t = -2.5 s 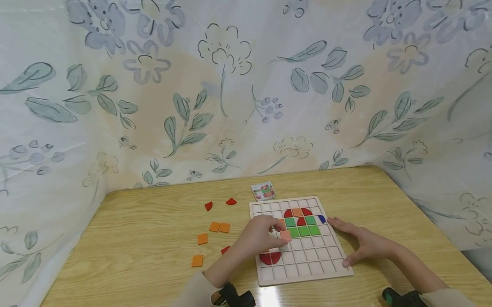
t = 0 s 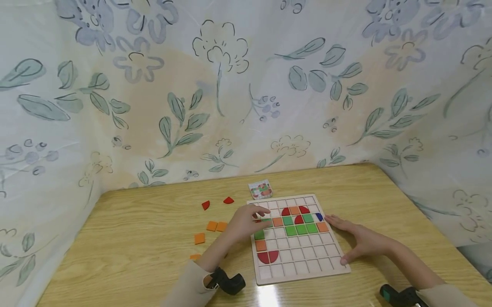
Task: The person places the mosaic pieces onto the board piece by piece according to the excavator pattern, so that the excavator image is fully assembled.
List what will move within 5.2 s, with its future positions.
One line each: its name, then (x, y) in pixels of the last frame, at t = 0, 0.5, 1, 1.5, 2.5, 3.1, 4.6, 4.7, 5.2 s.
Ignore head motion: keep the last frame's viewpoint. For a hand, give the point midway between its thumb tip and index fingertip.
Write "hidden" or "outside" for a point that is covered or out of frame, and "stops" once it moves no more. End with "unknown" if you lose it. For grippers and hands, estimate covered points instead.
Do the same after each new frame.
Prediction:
red quarter-circle tile: (225, 253) (225, 253) (224, 250) (219, 249) (256, 242) (297, 253) stops
left hand: (272, 220) (223, 220) (227, 249) (225, 251) (260, 245) (302, 256) (236, 248) (227, 257) (220, 278)

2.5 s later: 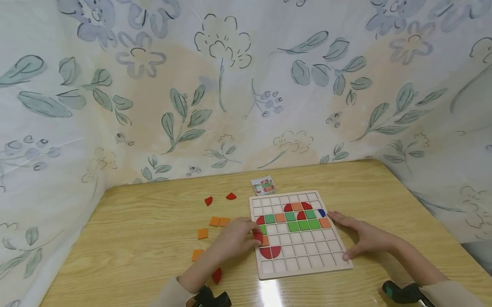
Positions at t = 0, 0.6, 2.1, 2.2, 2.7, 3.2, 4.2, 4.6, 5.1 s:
red quarter-circle tile: (258, 237) (299, 249) stops
red quarter-circle tile: (218, 275) (218, 275) (218, 275) (218, 275) (220, 270) (222, 244) stops
left hand: (263, 240) (304, 251) (239, 243) (229, 252) (223, 273) (223, 248) (225, 249) (220, 220) (232, 199)

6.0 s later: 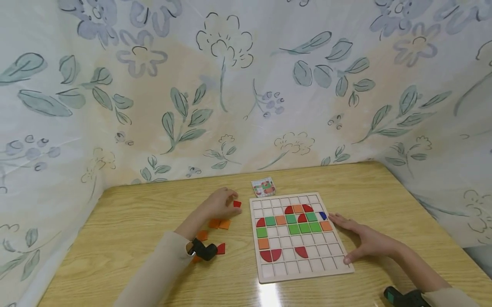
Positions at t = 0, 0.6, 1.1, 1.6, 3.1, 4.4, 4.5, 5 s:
red quarter-circle tile: (237, 204) (236, 200) (287, 233) (299, 240) stops
left hand: (240, 206) (242, 204) (291, 237) (301, 246) (270, 222) (215, 227) (215, 226) (226, 226)

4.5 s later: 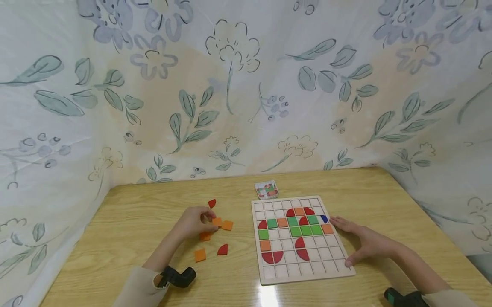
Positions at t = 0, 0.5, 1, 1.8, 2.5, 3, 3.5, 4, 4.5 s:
orange square tile: (217, 222) (227, 222) (262, 230) (309, 238) (310, 241) stops
left hand: (218, 226) (229, 226) (265, 234) (312, 242) (311, 247) (313, 244) (291, 239) (241, 235) (205, 235)

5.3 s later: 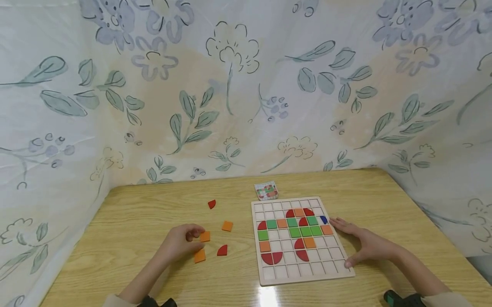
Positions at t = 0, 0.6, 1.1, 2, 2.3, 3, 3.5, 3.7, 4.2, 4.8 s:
orange square tile: (204, 236) (204, 237) (212, 237) (278, 243) (301, 242) (313, 254) stops
left hand: (206, 239) (205, 241) (214, 241) (282, 246) (305, 246) (317, 258) (320, 259) (319, 259) (277, 229) (240, 222)

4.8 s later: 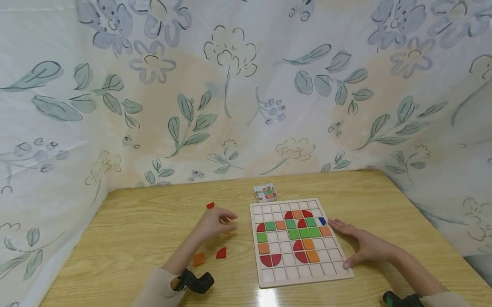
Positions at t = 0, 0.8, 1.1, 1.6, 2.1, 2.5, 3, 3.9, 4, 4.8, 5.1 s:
orange square tile: (226, 228) (225, 229) (225, 227) (227, 221) (257, 225) (287, 232) (313, 239) (322, 243) stops
left hand: (239, 224) (228, 232) (228, 230) (231, 226) (261, 229) (292, 236) (317, 242) (321, 251) (321, 252) (319, 251) (296, 248)

